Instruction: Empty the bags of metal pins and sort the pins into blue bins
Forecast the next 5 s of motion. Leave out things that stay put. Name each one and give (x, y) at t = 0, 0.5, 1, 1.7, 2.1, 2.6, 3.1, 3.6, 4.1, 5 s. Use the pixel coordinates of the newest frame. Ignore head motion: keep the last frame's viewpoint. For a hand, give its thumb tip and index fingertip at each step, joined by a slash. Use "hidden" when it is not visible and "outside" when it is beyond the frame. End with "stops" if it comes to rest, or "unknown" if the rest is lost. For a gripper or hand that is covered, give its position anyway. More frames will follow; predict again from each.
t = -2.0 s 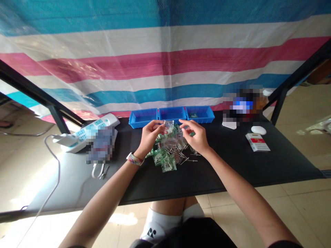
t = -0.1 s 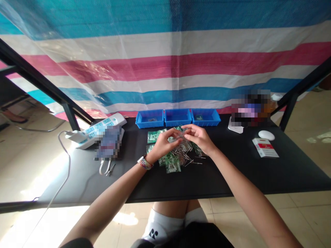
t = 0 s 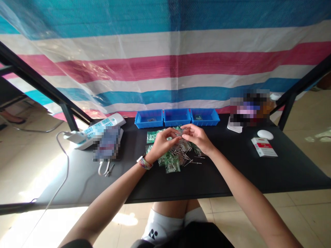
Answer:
small clear plastic bag of pins: hidden hidden hidden hidden (182, 135) (179, 133) (176, 133) (168, 122) hidden hidden
small clear plastic bag of pins: hidden hidden hidden hidden hidden hidden hidden hidden (181, 142) (180, 136)
left hand: (182, 138)/(180, 135) (178, 133)/(173, 141) (175, 130)/(175, 130) (149, 116)/(148, 112) (158, 120)/(159, 119) (180, 136)/(178, 134) (171, 127)/(172, 145) (166, 123)/(164, 125) (143, 117)/(145, 113) (181, 138)/(177, 138)
right hand: (182, 136)/(181, 129) (183, 135)/(182, 135) (186, 135)/(177, 131) (181, 141)/(180, 140) (187, 130)/(185, 135) (182, 132)/(181, 132) (184, 131)/(182, 131) (184, 137)/(180, 131) (186, 145)/(181, 140) (182, 138)/(184, 133)

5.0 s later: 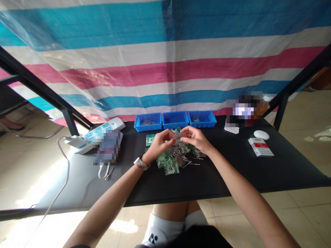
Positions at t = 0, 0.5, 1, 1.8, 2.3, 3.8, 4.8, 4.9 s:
small clear plastic bag of pins: (178, 138) (177, 137) (170, 131) hidden hidden hidden hidden hidden
small clear plastic bag of pins: hidden hidden hidden (172, 144) (175, 135) (147, 119) hidden hidden
left hand: (179, 140)/(175, 140) (176, 134)/(174, 145) (168, 130)/(167, 131) (153, 125)/(153, 121) (175, 139)/(177, 137) (146, 118)/(145, 116) (171, 141)/(175, 136) (171, 140)/(175, 136)
right hand: (180, 140)/(182, 135) (181, 136)/(182, 137) (179, 140)/(175, 138) (178, 141)/(174, 143) (179, 135)/(177, 132) (181, 138)/(176, 135) (176, 142)/(172, 137) (176, 141)/(172, 137)

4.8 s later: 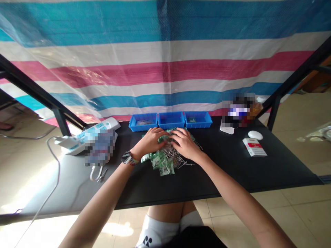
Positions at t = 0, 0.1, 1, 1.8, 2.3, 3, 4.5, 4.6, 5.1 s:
small clear plastic bag of pins: hidden hidden hidden (170, 135) (148, 123) hidden hidden hidden hidden
left hand: (166, 142)/(171, 136) (167, 141)/(171, 137) (165, 138)/(165, 138) (166, 139)/(171, 133) (147, 123)/(147, 120) (154, 131)/(157, 128) (159, 132)/(160, 140) (159, 134)/(162, 134) (163, 136)/(163, 136)
right hand: (172, 142)/(167, 138) (172, 142)/(168, 138) (175, 139)/(168, 132) (173, 134)/(172, 134) (182, 132)/(179, 129) (172, 142)/(168, 139) (171, 137)/(167, 137) (171, 135)/(170, 138) (174, 138)/(171, 131)

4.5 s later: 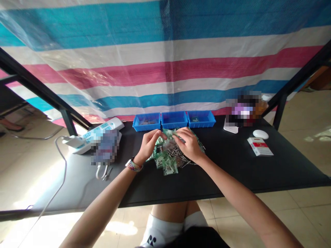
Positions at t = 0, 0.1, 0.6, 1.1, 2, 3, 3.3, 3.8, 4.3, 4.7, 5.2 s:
small green plastic bag of pins: (169, 134) (170, 133) (170, 133) (181, 122) (197, 119) (197, 119) (197, 119) (197, 119) hidden hidden hidden
small green plastic bag of pins: hidden hidden hidden hidden hidden (172, 134) (173, 133) (166, 134) (199, 112) hidden hidden
left hand: (162, 131)/(163, 140) (163, 133)/(165, 133) (166, 135)/(166, 135) (164, 136)/(167, 135) (158, 133)/(160, 132) (163, 133)/(166, 124) (167, 140)/(172, 136) (168, 136)/(164, 142) (162, 132)/(164, 139) (161, 141)/(165, 136) (161, 141)/(165, 136)
right hand: (174, 136)/(170, 136) (174, 134)/(173, 137) (177, 137)/(174, 131) (185, 125)/(186, 126) (183, 133)/(179, 127) (175, 135)/(172, 133) (176, 134)/(173, 127) (177, 140)/(165, 134) (203, 115)/(202, 111) (197, 120)/(196, 116) (187, 129)/(181, 127)

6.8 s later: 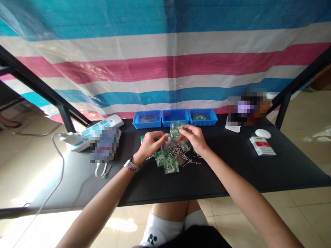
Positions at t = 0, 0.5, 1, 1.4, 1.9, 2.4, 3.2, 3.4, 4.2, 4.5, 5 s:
small clear plastic bag of pins: hidden (168, 142) (170, 137) (169, 139) (173, 131) (157, 126) hidden hidden hidden hidden hidden
small clear plastic bag of pins: hidden hidden hidden hidden hidden hidden (167, 142) (168, 139) (168, 137) (172, 134) (159, 126)
left hand: (169, 135)/(166, 143) (172, 147)/(173, 138) (170, 138)/(169, 135) (170, 136)/(167, 135) (164, 135)/(172, 127) (159, 126)/(158, 125) (145, 124)/(146, 120) (157, 130)/(160, 125) (169, 135)/(169, 129) (167, 136)/(171, 128) (161, 127)/(160, 123)
right hand: (180, 128)/(179, 128) (198, 118)/(198, 115) (180, 137)/(171, 132) (176, 139)/(167, 136) (176, 133)/(175, 133) (175, 142)/(172, 138) (173, 145)/(170, 144) (173, 140)/(173, 137) (175, 140)/(166, 136) (174, 134)/(174, 135) (183, 127)/(182, 134)

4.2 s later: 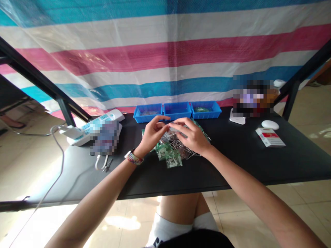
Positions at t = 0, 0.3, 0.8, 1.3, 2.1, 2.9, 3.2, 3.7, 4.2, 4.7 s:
small clear plastic bag of pins: (170, 127) (174, 125) (161, 117) hidden hidden hidden hidden hidden hidden hidden
small clear plastic bag of pins: hidden hidden hidden hidden (182, 124) (176, 121) (176, 127) (175, 125) (159, 113) (145, 109)
left hand: (171, 125)/(170, 120) (168, 127)/(173, 118) (162, 117)/(161, 114) (146, 109)/(143, 111) (178, 135)/(182, 126) (172, 128)/(174, 119) (173, 127)/(173, 125) (171, 127)/(176, 121) (162, 117)/(161, 116) (146, 109)/(143, 108)
right hand: (177, 131)/(168, 126) (176, 124)/(176, 126) (186, 117)/(184, 125) (183, 128)/(181, 128) (180, 124)/(180, 118) (178, 126)/(179, 125) (179, 123)/(179, 123) (177, 127)/(178, 118) (182, 123)/(179, 119) (180, 129)/(177, 125)

